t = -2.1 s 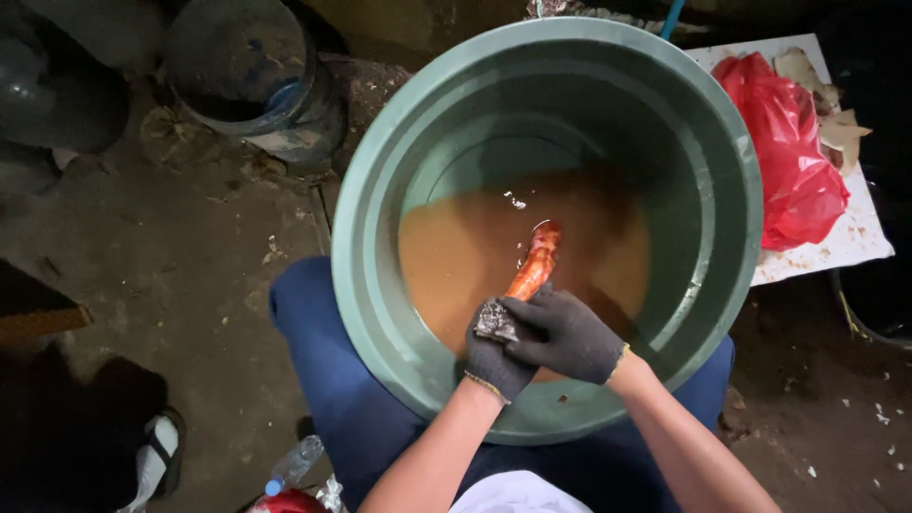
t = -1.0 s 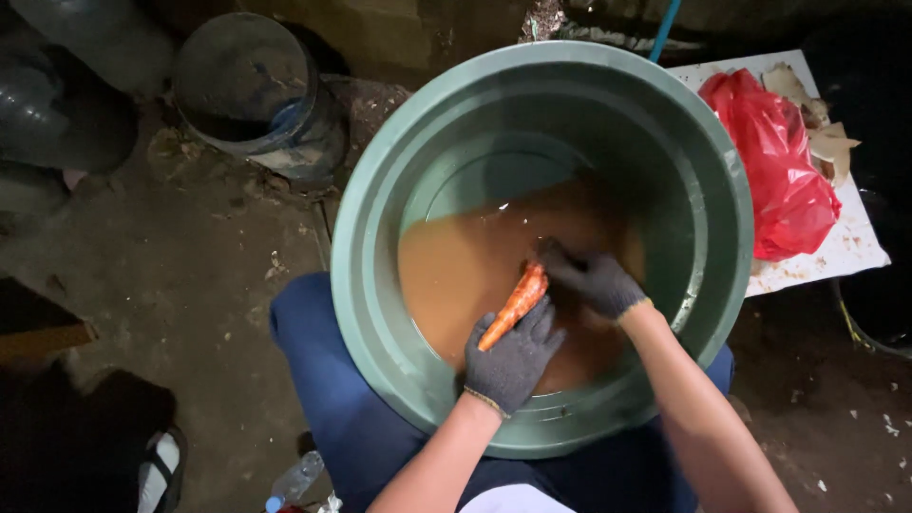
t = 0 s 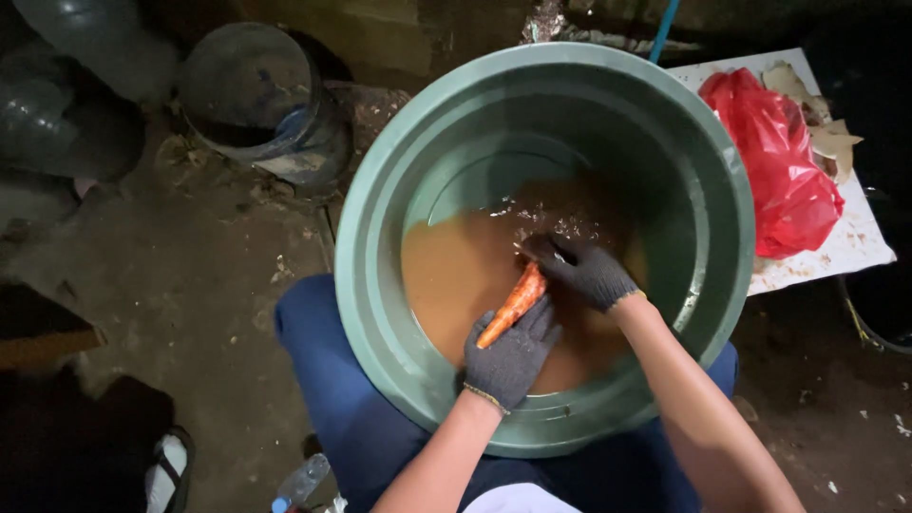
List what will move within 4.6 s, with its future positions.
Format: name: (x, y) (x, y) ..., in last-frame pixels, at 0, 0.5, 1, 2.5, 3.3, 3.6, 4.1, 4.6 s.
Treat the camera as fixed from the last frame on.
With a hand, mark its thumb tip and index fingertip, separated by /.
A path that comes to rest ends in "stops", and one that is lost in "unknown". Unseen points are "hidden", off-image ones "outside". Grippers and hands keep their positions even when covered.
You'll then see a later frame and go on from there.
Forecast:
orange carrot-like root: (522, 296) (533, 269) (535, 285) (540, 286) (539, 292) (529, 303) (534, 290) (534, 291)
small dark scrub brush: (539, 249) (515, 284) (494, 333) (515, 316) (500, 333) (544, 264) (573, 245) (568, 253)
left hand: (492, 313)/(526, 293) (489, 305)/(521, 297) (497, 305)/(510, 311) (499, 310)/(521, 305) (503, 309)/(500, 332) (501, 314)/(505, 332) (496, 317)/(536, 296) (496, 317)/(534, 296)
right hand: (522, 255)/(534, 236) (517, 299)/(521, 273) (498, 357)/(501, 321) (518, 331)/(515, 300) (508, 354)/(511, 314) (545, 287)/(552, 252) (569, 240)/(577, 230) (563, 276)/(571, 256)

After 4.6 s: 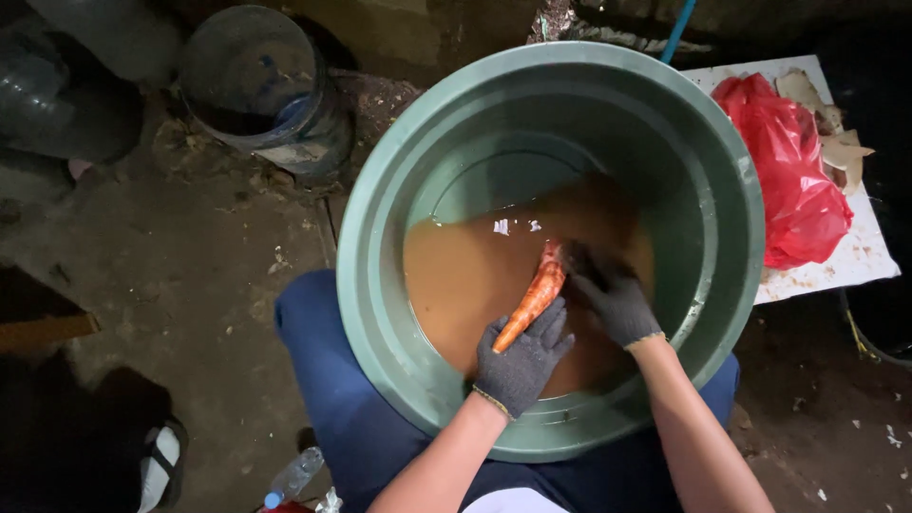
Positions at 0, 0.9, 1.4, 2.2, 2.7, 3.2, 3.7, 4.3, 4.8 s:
orange carrot-like root: (539, 295) (530, 290) (551, 296) (549, 284) (540, 300) (541, 302) (543, 301) (543, 321) (516, 275)
small dark scrub brush: (574, 258) (560, 267) (589, 261) (544, 303) (559, 274) (565, 267) (578, 272) (553, 295) (518, 311)
left hand: (499, 320)/(538, 300) (506, 316)/(542, 303) (537, 314)/(543, 326) (526, 309)/(531, 320) (525, 310)/(524, 327) (517, 308)/(524, 319) (522, 309)/(530, 310) (536, 325)/(538, 340) (552, 341)/(534, 331)
right hand: (569, 281)/(577, 261) (553, 289)/(564, 260) (569, 254)/(582, 242) (548, 326)/(558, 296) (550, 289)/(571, 280) (560, 280)/(580, 278) (537, 298)/(549, 275) (554, 313)/(563, 282) (531, 333)/(529, 293)

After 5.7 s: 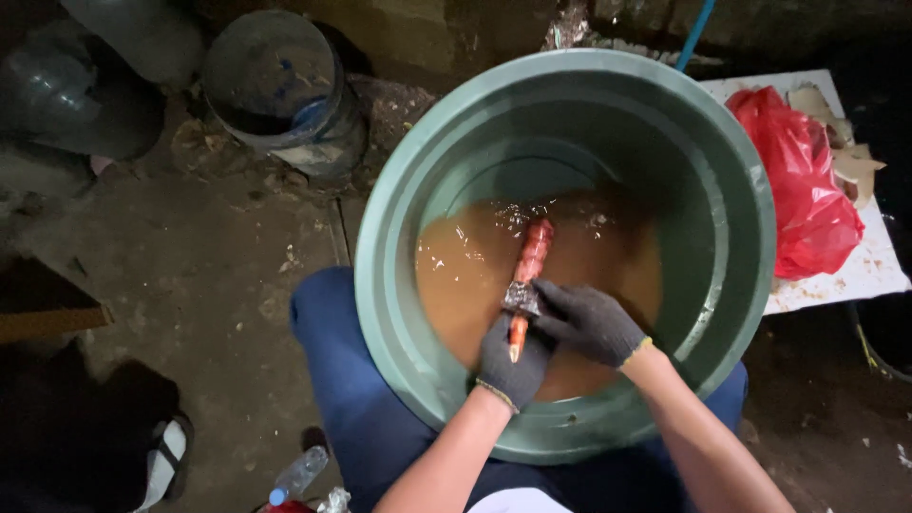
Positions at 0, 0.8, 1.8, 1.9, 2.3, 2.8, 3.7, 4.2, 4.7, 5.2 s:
orange carrot-like root: (527, 271) (534, 261) (528, 276) (521, 277) (505, 267) (497, 269) (535, 226) (530, 197) (500, 225) (495, 237)
small dark scrub brush: (523, 299) (532, 284) (594, 265) (598, 267) (604, 262) (609, 264) (612, 261) (614, 261) (607, 262) (599, 256)
left hand: (523, 317)/(529, 323) (505, 308)/(526, 318) (489, 292)/(487, 296) (489, 300)/(477, 298) (471, 274)/(467, 275) (471, 251)/(466, 260) (522, 213)/(509, 203) (514, 220)/(514, 216) (498, 275)/(482, 262) (508, 293)/(509, 295)
right hand: (535, 321)/(536, 284) (538, 306)/(543, 270) (593, 277)/(602, 303) (594, 277)/(605, 306) (599, 277)/(610, 311) (607, 263)/(615, 299) (612, 262)/(618, 299) (603, 259)/(611, 300) (605, 276)/(612, 308) (602, 276)/(614, 293)

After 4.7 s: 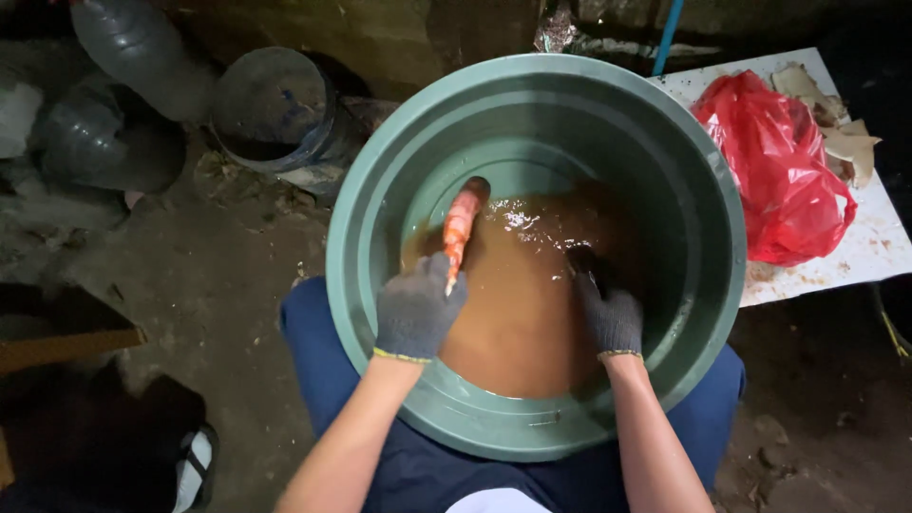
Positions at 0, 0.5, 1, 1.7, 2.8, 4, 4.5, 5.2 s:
orange carrot-like root: (457, 232) (465, 244) (465, 254) (507, 299) (510, 316) (492, 324) (502, 318) (494, 327)
small dark scrub brush: (580, 262) (574, 257) (566, 265) (512, 324) (523, 346) (566, 341) (574, 320) (551, 322)
left hand: (459, 281)/(442, 269) (481, 298)/(484, 300) (451, 284)/(479, 305) (487, 344)/(506, 372) (512, 382)/(496, 380) (492, 346)/(503, 368) (500, 338)/(513, 346) (487, 346)/(503, 349)
right hand: (575, 276)/(590, 308) (575, 277)/(594, 293) (559, 285)/(580, 300) (521, 352)/(537, 316) (520, 377)/(542, 340) (545, 374)/(562, 313) (558, 338)/(583, 319) (538, 342)/(562, 317)

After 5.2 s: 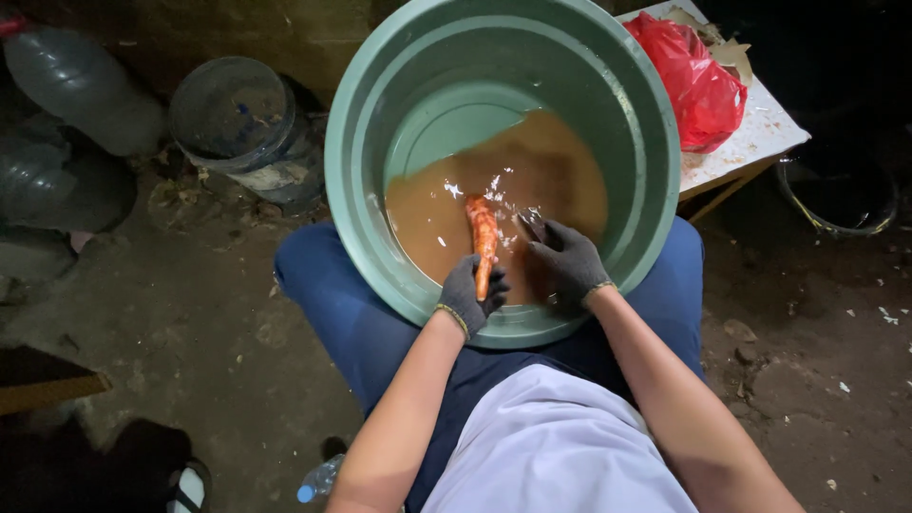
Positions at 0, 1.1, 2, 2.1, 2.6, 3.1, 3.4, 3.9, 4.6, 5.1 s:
orange carrot-like root: (484, 239) (480, 244) (488, 236) (487, 238) (496, 229) (471, 219) (459, 227) (469, 230) (497, 230) (493, 220)
small dark scrub brush: (534, 228) (495, 283) (497, 271) (512, 241) (520, 237) hidden hidden hidden (554, 250) (553, 211)
left hand: (482, 258)/(496, 260) (480, 242)/(493, 243) (459, 245)/(501, 254) (470, 241)/(507, 247) (477, 243)/(491, 262) (475, 239)/(483, 259) (471, 247)/(478, 259) (488, 257)/(485, 264) (487, 240)/(500, 261) (477, 235)/(495, 253)
right hand: (527, 246)/(543, 224) (497, 310)/(499, 270) (495, 298)/(496, 266) (503, 266)/(515, 239) (513, 258)/(521, 251) (515, 250)/(531, 229) (494, 266)/(508, 261) (526, 224)/(533, 221) (546, 231)/(547, 231) (525, 226)/(532, 197)

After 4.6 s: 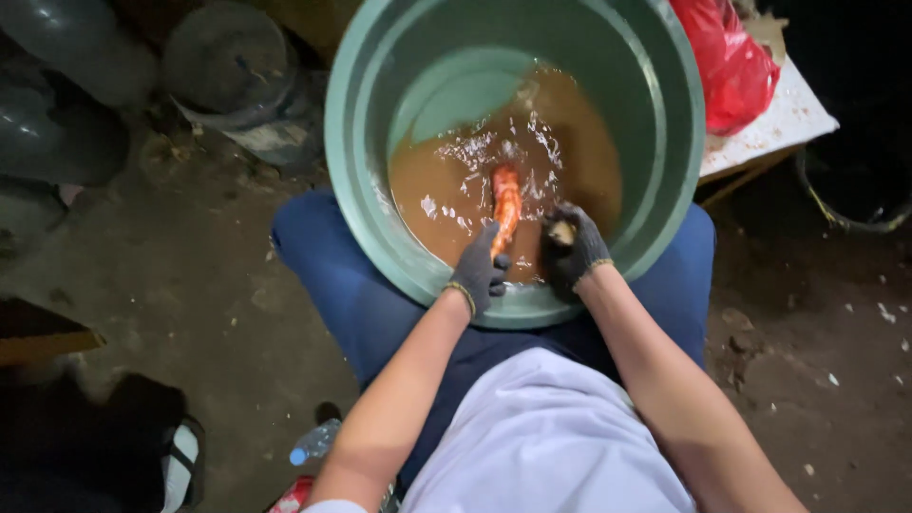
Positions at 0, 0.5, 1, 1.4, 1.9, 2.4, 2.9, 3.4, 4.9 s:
orange carrot-like root: (506, 208) (503, 198) (492, 193) (508, 212) (508, 223) (521, 211) (524, 201) (482, 162) (475, 155)
small dark scrub brush: (561, 231) (565, 191) (551, 196) (543, 190) (527, 202) (555, 159) (563, 149) (546, 176) (549, 185)
left hand: (495, 218)/(507, 241) (486, 213)/(503, 232) (492, 231)/(476, 232) (500, 244)/(489, 252) (506, 256)/(494, 254) (507, 257)/(498, 257) (510, 253)/(502, 238) (439, 206)/(476, 218) (430, 200)/(454, 221)
right hand: (555, 212)/(555, 211) (535, 206)/(544, 175) (533, 214)/(546, 195) (545, 199)/(557, 175) (523, 216)/(523, 187) (540, 182)/(540, 150) (566, 157)/(571, 123) (544, 190)/(551, 158) (547, 194)/(554, 170)

